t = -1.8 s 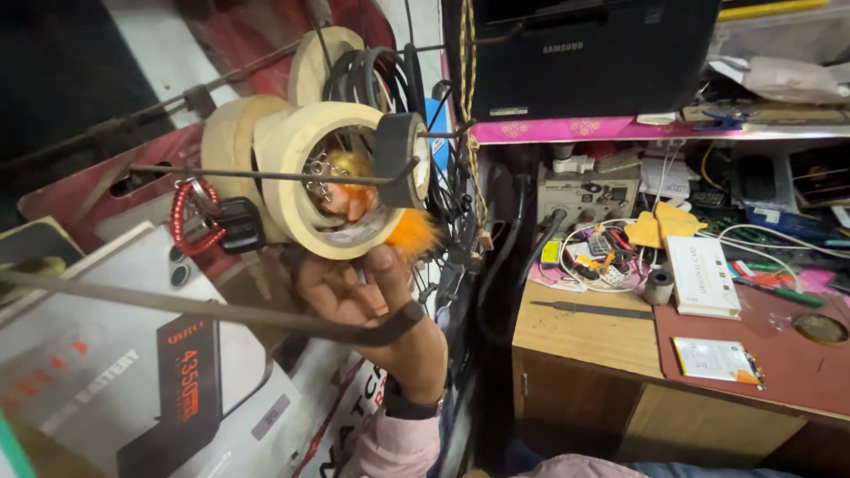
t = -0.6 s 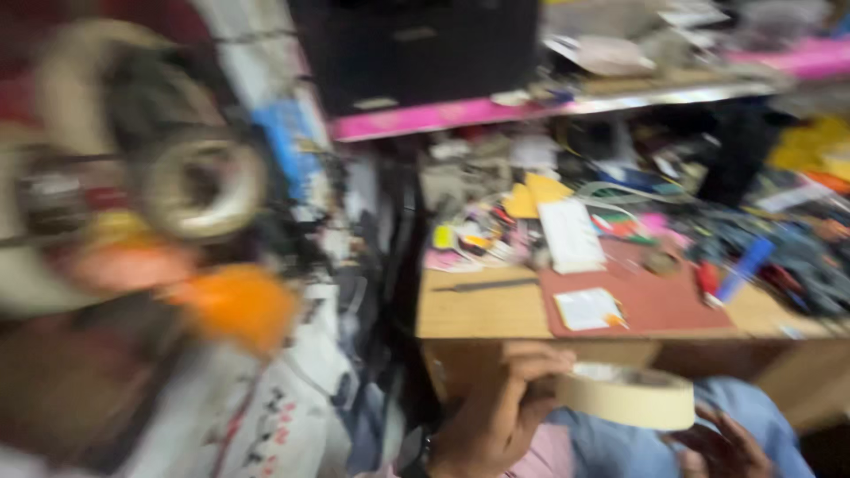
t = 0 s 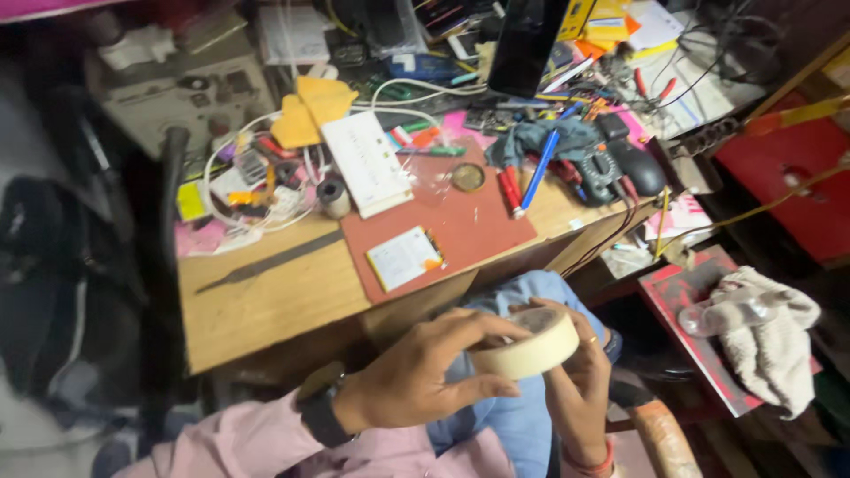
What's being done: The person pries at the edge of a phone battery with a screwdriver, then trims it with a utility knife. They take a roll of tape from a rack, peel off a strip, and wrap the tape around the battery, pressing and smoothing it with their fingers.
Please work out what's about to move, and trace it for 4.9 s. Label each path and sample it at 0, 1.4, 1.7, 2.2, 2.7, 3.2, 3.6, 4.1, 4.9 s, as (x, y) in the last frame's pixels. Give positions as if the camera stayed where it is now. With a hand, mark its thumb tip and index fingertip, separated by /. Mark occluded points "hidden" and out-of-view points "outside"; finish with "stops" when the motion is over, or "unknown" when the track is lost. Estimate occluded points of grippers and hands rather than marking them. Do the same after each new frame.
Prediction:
cream masking tape roll: (523, 341) (589, 253) (606, 227) (576, 221) (567, 236) (568, 239) stops
left hand: (508, 394)/(517, 337) (588, 300)/(593, 277) (586, 257)/(557, 185) (592, 283)/(603, 241) (584, 315)/(577, 279) (587, 317)/(588, 279) (590, 317)/(597, 275) (598, 310)/(597, 275) (599, 310)/(601, 276)
right hand: (531, 348)/(540, 302) (611, 295)/(622, 262) (638, 298)/(643, 277) (600, 295)/(672, 282) (601, 307)/(678, 301) (595, 318)/(679, 313) (610, 314)/(696, 303) (610, 315)/(674, 308) (612, 325)/(701, 328)

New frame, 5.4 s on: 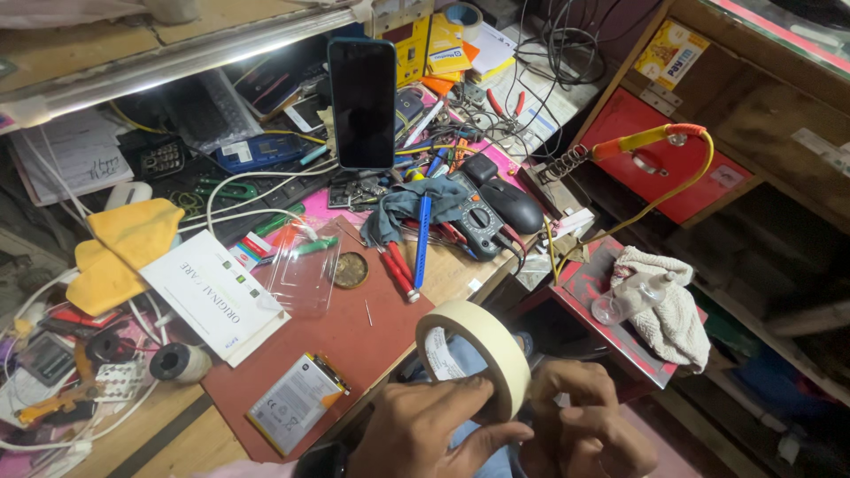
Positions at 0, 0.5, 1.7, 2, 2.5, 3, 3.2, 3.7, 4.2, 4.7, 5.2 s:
cream masking tape roll: (473, 361) (475, 363) (307, 311) (61, 408) (67, 452) stops
small strip of masking tape: hidden hidden (557, 358) (438, 388) (408, 401) (356, 444) (355, 447) (329, 455) (347, 466) (334, 457) (321, 449)
left hand: (522, 438)/(485, 403) (518, 434)/(502, 394) (336, 372)/(325, 337) (140, 419)/(113, 401) (154, 435)/(126, 436) (323, 456)/(323, 441) (317, 457)/(320, 450) (322, 463)/(307, 458) (321, 476)/(309, 455) outside (305, 456)/(311, 451)
right hand: (517, 415)/(588, 410) (533, 399)/(543, 384) (584, 374)/(565, 366) (474, 402)/(451, 383) (438, 421)/(418, 400) (405, 477)/(388, 447) (399, 477)/(383, 447) (375, 477)/(388, 440) (371, 472)/(380, 455) (351, 459)/(354, 459) (443, 344)/(443, 335)

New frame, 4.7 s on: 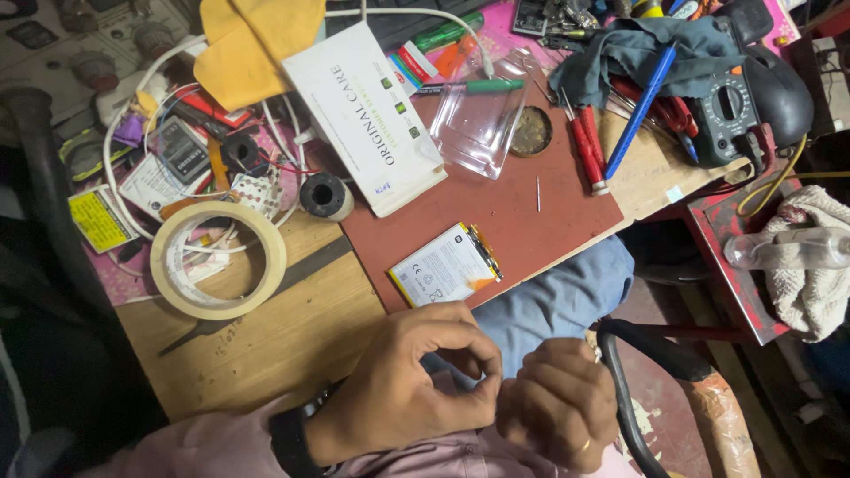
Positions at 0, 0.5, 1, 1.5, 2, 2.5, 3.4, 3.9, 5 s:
white phone battery with yellow edges: (444, 270) (444, 270) (444, 270) (444, 270) (444, 270) (456, 267) (460, 295) stops
small strip of masking tape: (493, 347) (481, 335) (487, 335) (486, 322) (496, 331) (514, 277) (518, 281) (515, 280) (510, 278)
left hand: (493, 388)/(489, 376) (465, 338)/(468, 333) (471, 341)/(472, 336) (478, 328)/(478, 323) (484, 330)/(487, 320) (469, 296)/(453, 206) (496, 295)/(489, 258) (497, 294)/(491, 265) (496, 284)/(492, 265)
right hand: (515, 357)/(531, 364) (610, 252)/(610, 242) (611, 236)/(624, 226) (521, 335)/(532, 316) (509, 346)/(517, 336) (526, 301)/(524, 287) (525, 300)/(531, 285) (520, 293)/(525, 281) (522, 292)/(526, 278)

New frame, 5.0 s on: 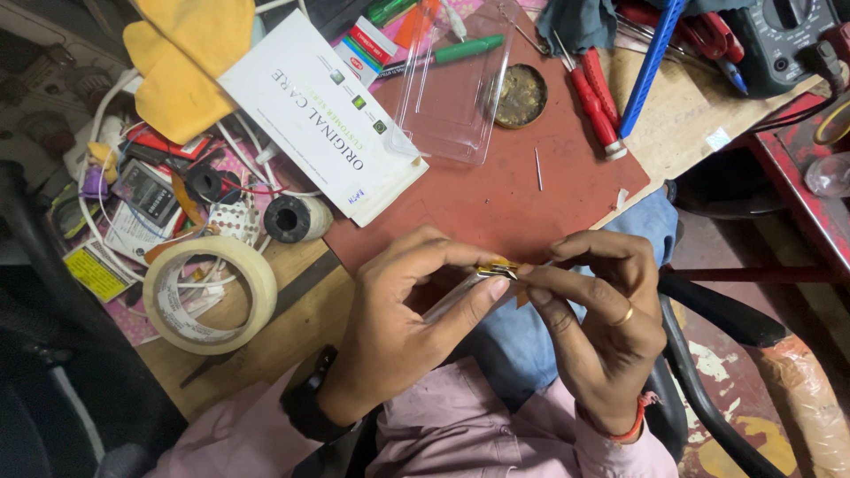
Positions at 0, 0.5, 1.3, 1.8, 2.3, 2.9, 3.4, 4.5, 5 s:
white phone battery with yellow edges: (473, 288) (472, 288) (494, 291) (493, 292) (495, 293) (501, 294) (500, 295) stops
right hand: (533, 283)/(533, 269) (529, 291)/(532, 266) (538, 269)/(556, 262) (530, 270)/(548, 259) (535, 271)/(556, 267) (547, 262)/(560, 267) (544, 276)/(566, 271) (529, 269)/(541, 267) (528, 270)/(541, 270)

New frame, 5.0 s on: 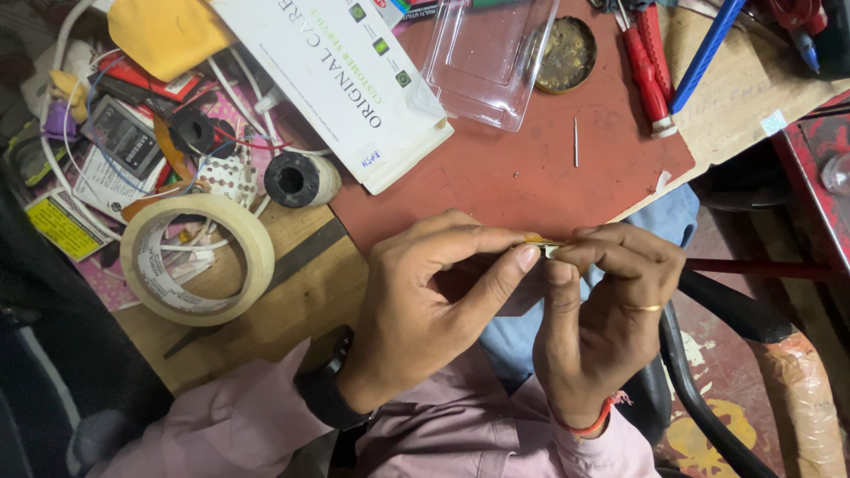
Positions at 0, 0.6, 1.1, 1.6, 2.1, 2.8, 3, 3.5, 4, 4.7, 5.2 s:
white phone battery with yellow edges: (515, 279) (519, 280) (517, 280) (517, 279) (520, 277) (520, 277) (519, 279) (523, 279) (522, 282) (534, 287) (511, 289)
left hand: (526, 254)/(528, 235) (529, 256)/(531, 237) (527, 256)/(528, 237) (528, 258)/(529, 242) (528, 257)/(527, 234) (529, 253)/(525, 234) (528, 255)/(523, 236) (531, 256)/(526, 236) (530, 258)/(527, 242) (532, 263)/(537, 249) (530, 284)/(538, 268)
right hand: (554, 252)/(568, 254) (550, 254)/(579, 252) (557, 251)/(577, 259) (550, 254)/(576, 259) (556, 249)/(581, 249) (556, 249)/(579, 249) (555, 249)/(576, 248) (557, 249)/(581, 246) (554, 250)/(580, 242) (564, 276)/(640, 231) (547, 289)/(621, 255)

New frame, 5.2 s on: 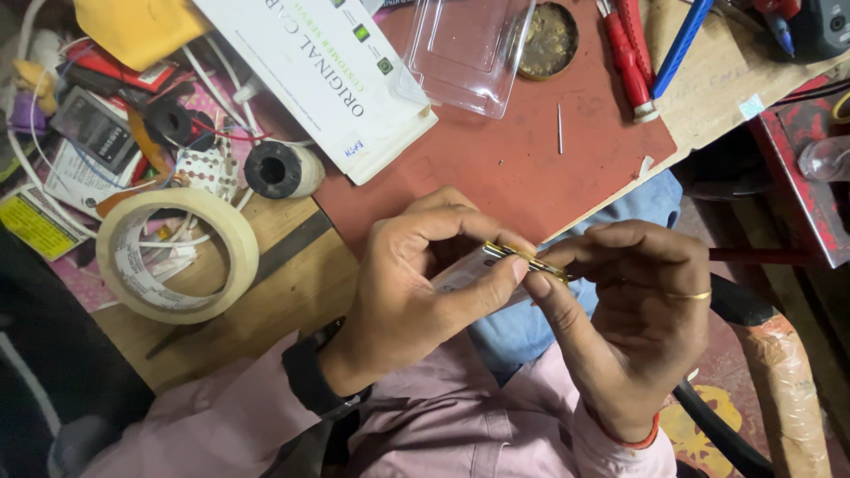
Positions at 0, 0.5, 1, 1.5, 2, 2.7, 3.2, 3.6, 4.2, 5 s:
red-handled cutter: hidden outside outside outside (590, 289) (581, 273) (581, 268) (580, 266) (586, 266) (574, 115)
left hand: (516, 269)/(523, 253) (512, 261)/(517, 248) (517, 253)/(522, 233) (523, 256)/(523, 235) (526, 265)/(527, 238) (525, 269)/(525, 245) (524, 268)/(525, 247) (527, 267)/(527, 243) (525, 267)/(525, 246) (519, 270)/(516, 254)
right hand: (534, 274)/(606, 238) (753, 124)/(768, 125) outside outside (602, 301)/(620, 261) (594, 283)/(601, 241) (593, 277)/(601, 237) (588, 277)/(599, 237) (599, 274)/(606, 240) (590, 135)/(597, 91)

